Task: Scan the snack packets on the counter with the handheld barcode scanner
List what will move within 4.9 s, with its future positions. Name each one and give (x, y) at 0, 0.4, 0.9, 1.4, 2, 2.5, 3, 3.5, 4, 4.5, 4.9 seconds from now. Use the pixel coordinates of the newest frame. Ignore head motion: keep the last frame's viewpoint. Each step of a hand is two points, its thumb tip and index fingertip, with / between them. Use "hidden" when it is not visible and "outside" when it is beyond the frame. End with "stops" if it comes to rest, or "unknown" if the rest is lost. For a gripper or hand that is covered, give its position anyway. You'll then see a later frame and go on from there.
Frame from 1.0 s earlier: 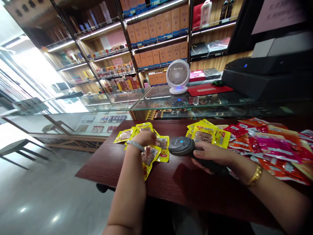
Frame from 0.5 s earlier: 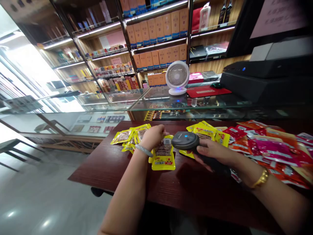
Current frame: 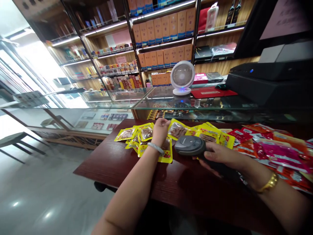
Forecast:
black handheld barcode scanner: (197, 149) (197, 148) (199, 142) (199, 143) (198, 144) (196, 147) (196, 148) (196, 146) (196, 146) (198, 145) (200, 143)
yellow snack packet: (178, 129) (199, 133) (199, 133) hidden hidden hidden hidden hidden hidden hidden hidden
yellow snack packet: (165, 151) (163, 149) (173, 148) (188, 140) (213, 184) stops
yellow snack packet: (146, 132) (146, 132) (146, 132) (146, 132) (153, 134) (173, 142) (173, 132) (179, 133) (178, 144) stops
yellow snack packet: hidden hidden hidden hidden hidden hidden (151, 129) (151, 129) (156, 133) (158, 122) (169, 128)
left hand: (171, 123)/(171, 123) (163, 138)/(161, 135) (170, 131)/(168, 132) (181, 125)/(180, 128) (155, 129)/(144, 123) (170, 134)/(162, 133) (168, 128)/(166, 131) (172, 129)/(172, 133) (157, 131)/(148, 126) (153, 119)/(147, 116) (164, 121)/(158, 118)
right hand: (203, 154)/(199, 159) (201, 153)/(198, 157) (202, 145)/(201, 152) (204, 148)/(200, 153) (202, 149)/(201, 153) (199, 150)/(200, 154) (200, 152)/(198, 156) (199, 149)/(200, 154) (199, 151)/(200, 155) (200, 148)/(201, 153) (202, 146)/(202, 151)

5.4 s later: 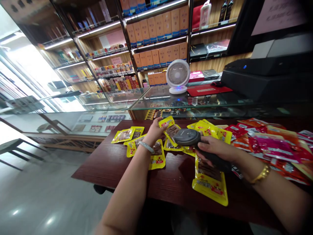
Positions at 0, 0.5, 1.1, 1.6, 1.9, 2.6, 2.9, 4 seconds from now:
black handheld barcode scanner: (194, 142) (194, 142) (195, 142) (190, 140) (177, 152) (170, 163) (169, 162) (162, 164)
yellow snack packet: (171, 131) (166, 135) stops
yellow snack packet: (157, 155) (156, 154) (168, 147) (183, 144) stops
yellow snack packet: (134, 147) (134, 147) (134, 147) (134, 147) (139, 143) (152, 149) (170, 167) (170, 167)
yellow snack packet: (123, 135) (123, 135) (123, 135) (123, 135) (123, 135) (123, 135) (123, 135) (139, 153)
left hand: (167, 125)/(162, 119) (159, 139)/(156, 139) (167, 130)/(165, 133) (167, 126)/(167, 126) (145, 140)/(141, 137) (152, 147)/(148, 143) (149, 141)/(148, 133) (143, 143)/(141, 143)
right hand: (197, 145)/(198, 150) (196, 146)/(196, 150) (198, 145)/(198, 149) (193, 143)/(194, 150) (176, 155)/(177, 162) (168, 166)/(168, 172) (167, 166)/(168, 171) (159, 169)/(162, 174)

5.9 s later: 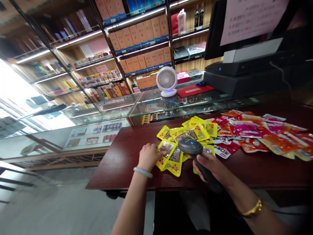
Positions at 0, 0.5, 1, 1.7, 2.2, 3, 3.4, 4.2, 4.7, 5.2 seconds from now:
black handheld barcode scanner: (194, 151) (182, 155) (185, 151) (184, 154) (191, 152) (203, 153) (200, 153) (205, 148) (198, 146) (199, 148)
yellow snack packet: (183, 138) (183, 138) (183, 138) (183, 138) (183, 138) (183, 138) (183, 138) (182, 140) (174, 143) (143, 139)
yellow snack packet: (175, 161) (175, 161) (175, 161) (163, 156) (141, 147) (144, 148) stops
yellow snack packet: (166, 152) (158, 151) (136, 142) stops
yellow snack packet: (180, 135) (180, 135) (180, 135) (180, 135) (180, 135) (181, 139) (153, 136) (145, 141) (145, 141) hidden
left hand: (163, 151)/(156, 149) (155, 151)/(150, 150) (142, 144)/(134, 139) (158, 153)/(155, 155) (144, 143)/(139, 142) (174, 143)/(174, 145) (149, 140)/(147, 142) (176, 149)/(172, 148) (166, 151)/(162, 150) (159, 138)/(153, 134)
right hand: (196, 155)/(193, 159) (183, 161)/(184, 165) (186, 156)/(185, 160) (186, 160)/(186, 164) (192, 158)/(193, 162) (205, 158)/(202, 162) (202, 157)/(199, 161) (207, 153)/(204, 157) (201, 151)/(194, 153) (201, 153)/(195, 154)

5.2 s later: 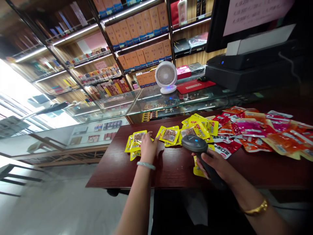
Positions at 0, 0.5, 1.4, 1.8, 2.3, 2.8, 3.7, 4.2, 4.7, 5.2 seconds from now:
black handheld barcode scanner: (198, 149) (196, 153) (199, 151) (198, 153) (189, 155) (197, 152) (203, 154) (216, 151) (216, 148) (217, 148)
yellow snack packet: (173, 140) (173, 140) (173, 140) (173, 136) (166, 136) (151, 125) (151, 125) (151, 125) (151, 125) hidden
yellow snack packet: (168, 135) (168, 136) (146, 133) (136, 131) stops
yellow snack packet: (188, 134) (188, 134) (188, 134) (188, 134) (188, 134) (188, 134) (161, 131) (157, 133) stops
yellow snack packet: hidden (198, 130) (198, 130) (198, 130) (198, 130) (198, 130) (198, 130) (198, 130) (189, 130) (152, 129)
left hand: (158, 137)/(152, 132) (160, 135)/(158, 137) unknown
right hand: (200, 154)/(194, 155) (198, 157)/(195, 160) (200, 156)/(198, 160) (199, 159)/(196, 161) (191, 160)/(188, 163) (199, 157)/(196, 160) (205, 159)/(204, 163) (219, 155)/(217, 160) (219, 152)/(214, 157) (221, 152)/(216, 156)

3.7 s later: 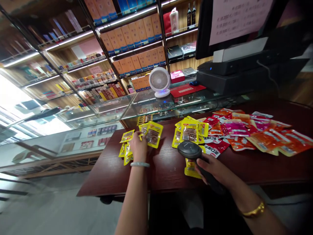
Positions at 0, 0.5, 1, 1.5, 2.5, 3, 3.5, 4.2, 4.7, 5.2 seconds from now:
black handheld barcode scanner: (194, 155) (206, 151) (205, 149) (206, 148) (196, 148) (209, 147) (203, 152) (203, 150) (212, 149) (214, 146)
yellow snack packet: (194, 163) (194, 163) (194, 163) (194, 163) (194, 163) (194, 163) (185, 155) (144, 134) (151, 138) (151, 138)
yellow snack packet: (189, 133) (189, 133) (181, 133) (146, 133) (146, 133) hidden hidden hidden hidden hidden
yellow snack packet: (177, 138) (177, 138) (177, 138) (177, 138) (166, 142) (144, 138) (144, 138) hidden hidden hidden
yellow snack packet: hidden hidden (195, 125) (195, 125) (195, 125) (195, 125) (195, 125) (195, 125) (195, 124) (195, 140)
left hand: (146, 135)/(145, 134) (184, 136)/(180, 137) (170, 134)/(170, 135) (175, 138)/(169, 139) (158, 141)/(154, 142) (186, 151)/(180, 145) (175, 149)/(171, 145) (146, 134)/(134, 128) (189, 125)/(180, 126) (183, 133)/(182, 131)
right hand: (195, 159)/(194, 163) (207, 155)/(207, 160) (207, 152)/(204, 158) (209, 152)/(205, 156) (198, 152)/(194, 157) (212, 150)/(208, 154) (206, 156)/(205, 161) (205, 155)/(202, 158) (216, 152)/(210, 157) (216, 150)/(211, 154)

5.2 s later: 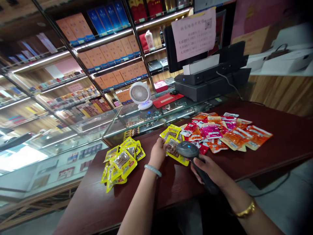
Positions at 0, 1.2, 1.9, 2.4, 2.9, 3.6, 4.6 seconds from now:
black handheld barcode scanner: (191, 155) (187, 155) (182, 157) (186, 154) (191, 151) (198, 151) (197, 153)
yellow snack packet: (176, 150) (139, 155) (139, 155) hidden hidden hidden hidden
yellow snack packet: (172, 133) (172, 135) (150, 141) (146, 143) (146, 143) hidden hidden
yellow snack packet: hidden (163, 135) (163, 135) (170, 132) (166, 138) (145, 144) (144, 148)
yellow snack packet: hidden (176, 143) (176, 143) (176, 143) (176, 143) (176, 143) (172, 151)
left hand: (167, 144)/(165, 143) (165, 139)/(164, 141) (140, 143)/(141, 144) (166, 133)/(161, 132) (160, 142)/(157, 139) (157, 144)/(151, 141) (168, 150)/(164, 149)
right hand: (193, 159)/(191, 163) (189, 157)/(185, 162) (183, 160)/(181, 163) (189, 155)/(185, 160) (192, 154)/(187, 157) (200, 155)/(194, 158) (201, 155)/(194, 159)

